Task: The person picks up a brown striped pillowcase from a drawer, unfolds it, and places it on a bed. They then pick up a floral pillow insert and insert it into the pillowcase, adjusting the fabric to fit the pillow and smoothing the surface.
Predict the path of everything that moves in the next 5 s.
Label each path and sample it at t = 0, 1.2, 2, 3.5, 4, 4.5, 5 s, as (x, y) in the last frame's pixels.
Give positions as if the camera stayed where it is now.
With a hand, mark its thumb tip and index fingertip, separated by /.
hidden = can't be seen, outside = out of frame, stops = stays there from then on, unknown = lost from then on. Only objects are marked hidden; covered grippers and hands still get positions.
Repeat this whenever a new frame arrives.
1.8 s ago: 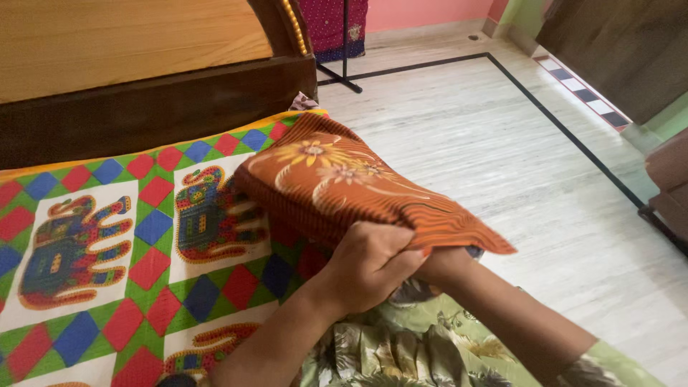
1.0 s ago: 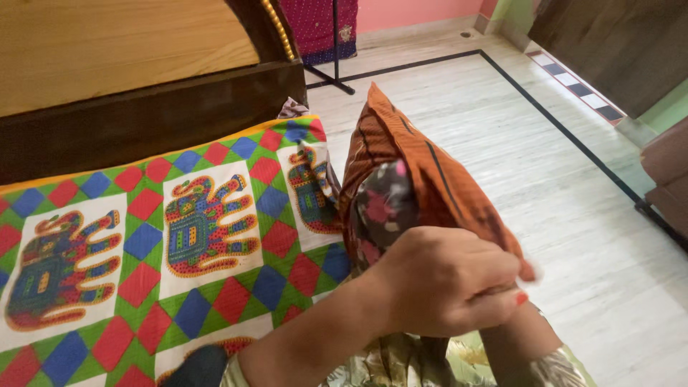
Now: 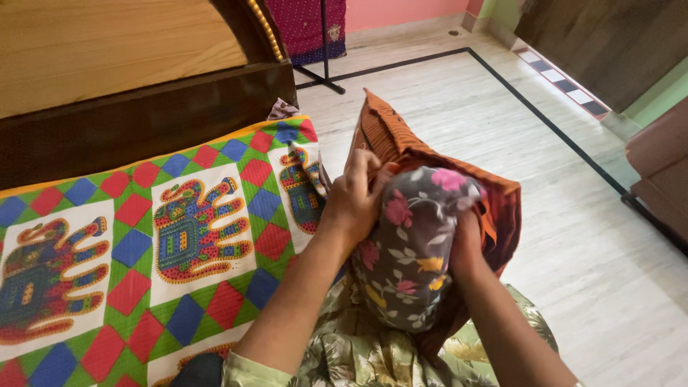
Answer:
brown striped pillowcase: (425, 167) (370, 190) (344, 227) (348, 232) (356, 222) (368, 194) (420, 267)
gray floral pillow insert: (414, 245) (352, 292) (361, 302) hidden hidden hidden (433, 239)
left hand: (386, 171)/(374, 165) (518, 253)/(506, 261) (348, 308)/(321, 280) (301, 285)/(277, 281) (315, 270)/(328, 282) (394, 222)/(385, 200) (386, 290)/(370, 262)
right hand: (455, 205)/(441, 194) (378, 240)/(378, 233) (448, 275)/(452, 292) (338, 246)/(331, 208) (372, 252)/(366, 234) (402, 279)/(412, 256) (374, 298)/(367, 287)

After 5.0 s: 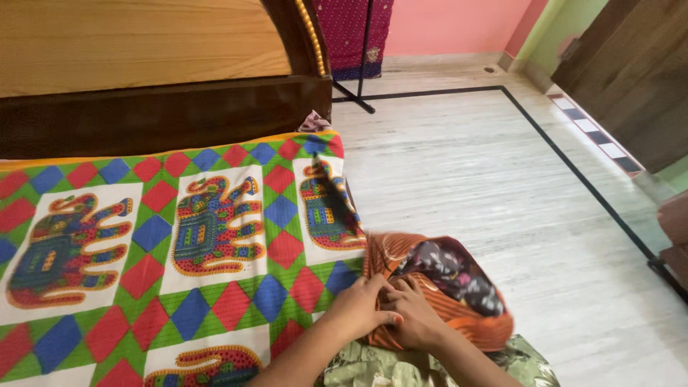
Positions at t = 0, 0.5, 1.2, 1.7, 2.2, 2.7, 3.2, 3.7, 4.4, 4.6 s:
brown striped pillowcase: (435, 301) (433, 298) (424, 232) (502, 103) (340, 188) (265, 247) (270, 269) (270, 278) stops
gray floral pillow insert: (451, 274) (438, 266) hidden hidden hidden (156, 197) hidden hidden hidden hidden
left hand: (399, 320)/(384, 289) (367, 281)/(376, 278) (336, 152)/(337, 132) (224, 9)/outside (46, 230)/(21, 169) (175, 203)/(192, 184) outside/(18, 291) (287, 271)/(260, 244) (163, 300)/(159, 308) (155, 326)/(145, 328)
right hand: (384, 326)/(378, 314) (385, 317)/(388, 301) (531, 209)/(524, 216) outside outside (219, 167)/(222, 156) (305, 339)/(272, 321) (314, 299)/(301, 265) (402, 239)/(405, 247) (399, 240)/(402, 243)

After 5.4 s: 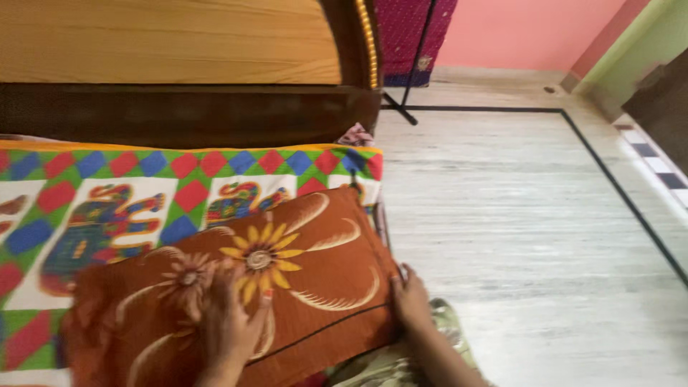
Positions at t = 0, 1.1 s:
brown striped pillowcase: (242, 296) (257, 284)
left hand: (266, 296)/(238, 269) (359, 299)/(339, 284)
right hand: (395, 275)/(406, 263) (507, 346)/(502, 331)

